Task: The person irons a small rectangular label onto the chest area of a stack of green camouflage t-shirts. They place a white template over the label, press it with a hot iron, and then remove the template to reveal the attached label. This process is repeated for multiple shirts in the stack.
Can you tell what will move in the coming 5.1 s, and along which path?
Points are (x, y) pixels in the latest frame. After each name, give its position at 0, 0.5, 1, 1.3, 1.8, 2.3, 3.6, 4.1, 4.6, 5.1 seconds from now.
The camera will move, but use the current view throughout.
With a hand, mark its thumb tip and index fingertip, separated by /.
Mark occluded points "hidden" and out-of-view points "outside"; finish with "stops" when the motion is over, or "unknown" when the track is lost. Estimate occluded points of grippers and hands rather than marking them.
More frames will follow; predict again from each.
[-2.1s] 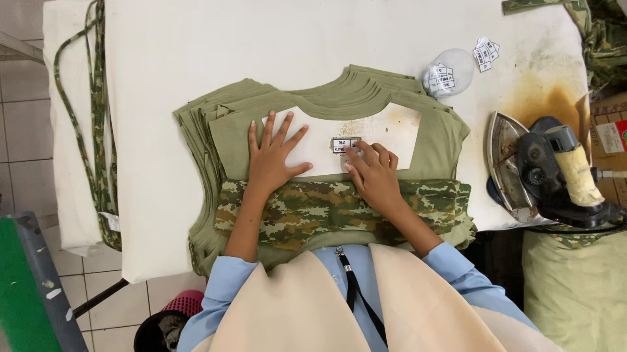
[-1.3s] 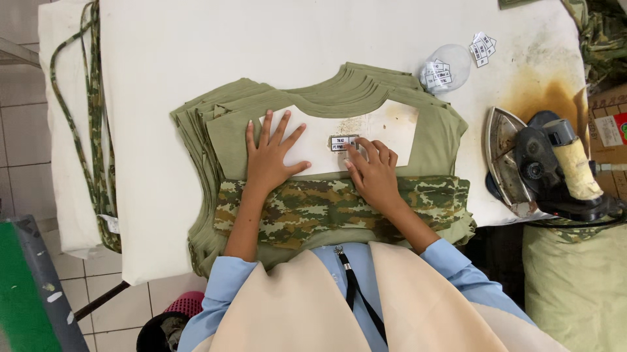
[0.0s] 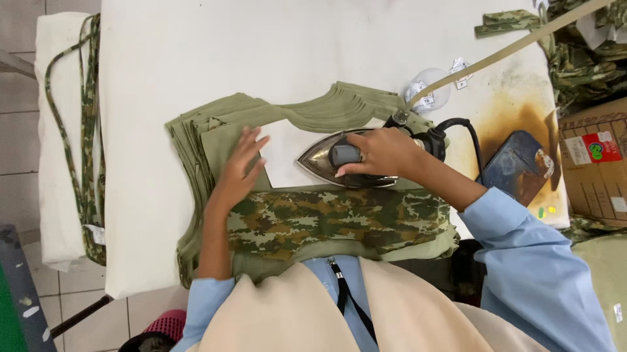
steam iron: (364, 158) (395, 158) (525, 181) (534, 179) stops
white template with cutout: (304, 152) (304, 152) (321, 159) (255, 105) (216, 99) (216, 99) (216, 89) (319, 113) (321, 156) (320, 157)
green camouflage shirt panel: (333, 218) (333, 218) (333, 218) (333, 218) (335, 220) (338, 217) (331, 157) stops
left hand: (265, 156)/(272, 134) (254, 152)/(248, 139) (258, 135)/(255, 136) (160, 91)/(163, 93) (293, 168)/(296, 158) (241, 218)/(259, 201) (226, 82)/(201, 72) (307, 115)/(314, 87) (313, 169)/(304, 134) (301, 194)/(283, 133)
right hand: (341, 173)/(352, 142) (391, 156)/(408, 133) (526, 151)/(541, 156) (554, 154)/(562, 159) (384, 226)/(384, 228) (431, 217)/(424, 205) (343, 179)/(340, 174) (428, 141)/(435, 123) (363, 157)/(375, 132) (357, 162)/(375, 133)

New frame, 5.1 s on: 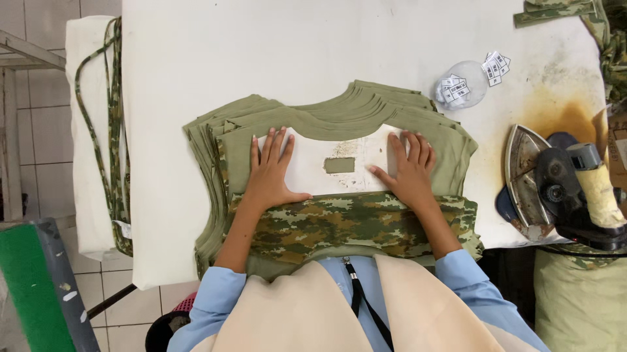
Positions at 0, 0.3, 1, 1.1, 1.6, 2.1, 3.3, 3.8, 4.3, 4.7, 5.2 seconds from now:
small white label: hidden hidden hidden hidden hidden (465, 65) (343, 153) (337, 163) stops
left hand: (312, 200)/(294, 138) (311, 198)/(293, 138) (317, 181)/(320, 149) stops
right hand: (370, 169)/(391, 136) (370, 169)/(391, 137) (370, 168)/(391, 136) (370, 168)/(390, 139) (459, 91)/(451, 78) (469, 74)/(472, 85) (345, 175)/(342, 160) (342, 181)/(339, 168) stops

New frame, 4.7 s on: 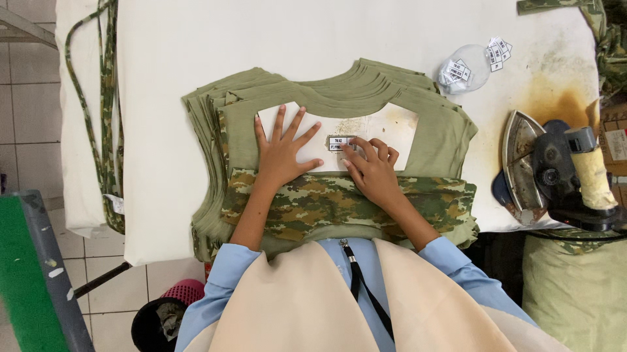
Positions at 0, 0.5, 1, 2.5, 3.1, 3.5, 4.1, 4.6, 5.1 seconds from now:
steam iron: (563, 174) (563, 174) (563, 174) (380, 143) (391, 142) (557, 167) (569, 170) stops
white template with cutout: (333, 139) (333, 139) (334, 139) (310, 138) (310, 138) (336, 140) (255, 50) stops
left hand: (323, 162)/(320, 125) (323, 162)/(320, 125) (323, 162)/(320, 126) (279, 149)/(284, 119) (258, 131)/(251, 117) (282, 126)/(261, 114) (184, 45)/(174, 33) (367, 232)/(367, 215) (286, 213)/(305, 193)
right hand: (347, 162)/(343, 147) (347, 162)/(341, 147) (348, 161)/(342, 148) (359, 160)/(364, 130) (377, 145)/(382, 118) (561, 130)/(590, 140) (540, 145)/(554, 143) (394, 217)/(396, 213) (433, 218)/(428, 202)

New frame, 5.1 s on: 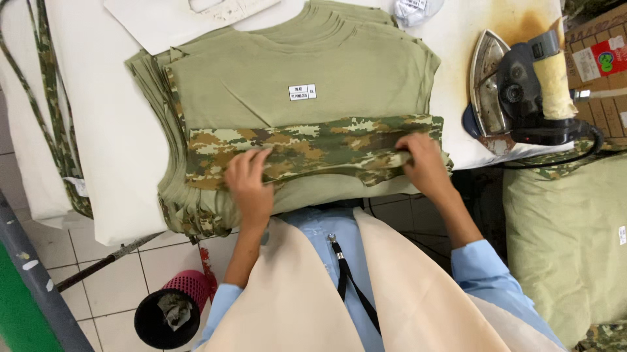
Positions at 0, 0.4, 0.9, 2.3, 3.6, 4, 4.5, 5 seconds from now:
white template with cutout: (191, 14) (191, 14) (191, 14) (303, 87) stops
green camouflage shirt panel: (315, 150) (309, 79) (305, 83) (314, 90) stops
left hand: (254, 176)/(268, 151) (192, 77)/(196, 71) (258, 72)/(237, 41) (312, 87)/(312, 63) (283, 120)/(249, 62) (283, 120)/(251, 62) (281, 120)/(272, 72) (283, 119)/(271, 73)
right hand: (405, 164)/(398, 148) (423, 46)/(420, 44) (344, 60)/(362, 30) (346, 83)/(368, 45) (340, 93)/(367, 49) (339, 93)/(368, 46) outside (421, 5)/outside

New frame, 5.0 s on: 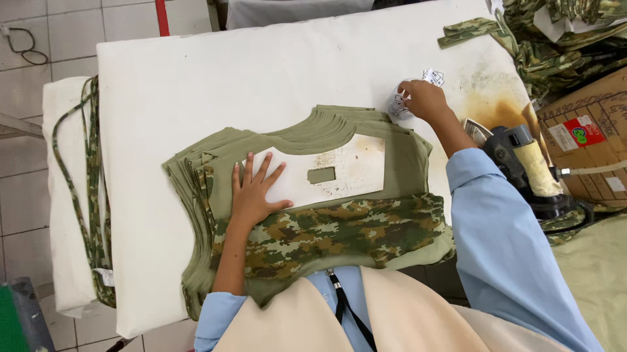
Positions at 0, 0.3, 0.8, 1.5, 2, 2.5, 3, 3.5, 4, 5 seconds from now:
steam iron: (519, 168) (519, 168) (519, 168) (519, 168) (519, 168) (519, 168) (509, 173) (404, 165) (354, 170) (502, 172)
white template with cutout: (313, 173) (314, 175) (315, 174) (311, 175) (311, 175) (314, 176) (315, 176) (313, 174) (289, 177) (315, 176)
small white label: hidden (404, 97) (337, 155) (319, 176) stops
left hand: (295, 205)/(284, 166) (296, 207)/(285, 166) (295, 205)/(285, 166) (294, 207)/(284, 166) (296, 207)/(285, 166) (296, 207)/(285, 167) (294, 205)/(283, 165) (295, 205)/(283, 165) (240, 197)/(235, 181) (247, 161)/(245, 163)
right hand: (407, 103)/(401, 95) (410, 99)/(407, 95) (343, 158)/(338, 155) (326, 189)/(321, 178) (328, 190)/(321, 178) (362, 178)/(357, 168) (507, 143)/(525, 146) (396, 171)/(412, 148) (337, 185)/(340, 156) (501, 141)/(519, 141)

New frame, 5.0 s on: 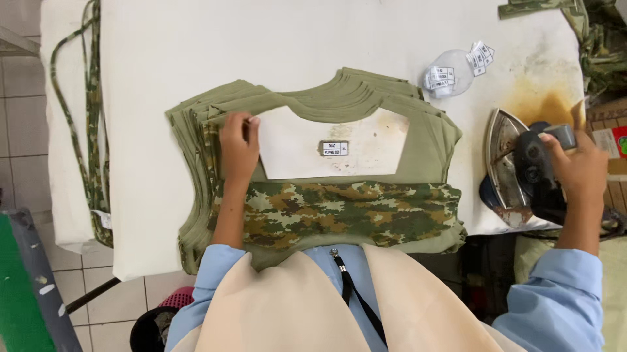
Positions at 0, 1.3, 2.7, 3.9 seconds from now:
steam iron: (534, 171) (552, 169) stops
white template with cutout: (329, 146) (233, 81) (221, 64) (330, 141)
green camouflage shirt panel: (338, 213) (335, 207) (334, 144) (334, 144)
left hand: (257, 118)/(254, 120) (262, 227)/(273, 208) (222, 72)/(207, 49) (303, 178)/(282, 119)
right hand: (544, 136)/(563, 139) (419, 222)/(414, 209) (347, 166)/(342, 155) (366, 143)/(383, 114)

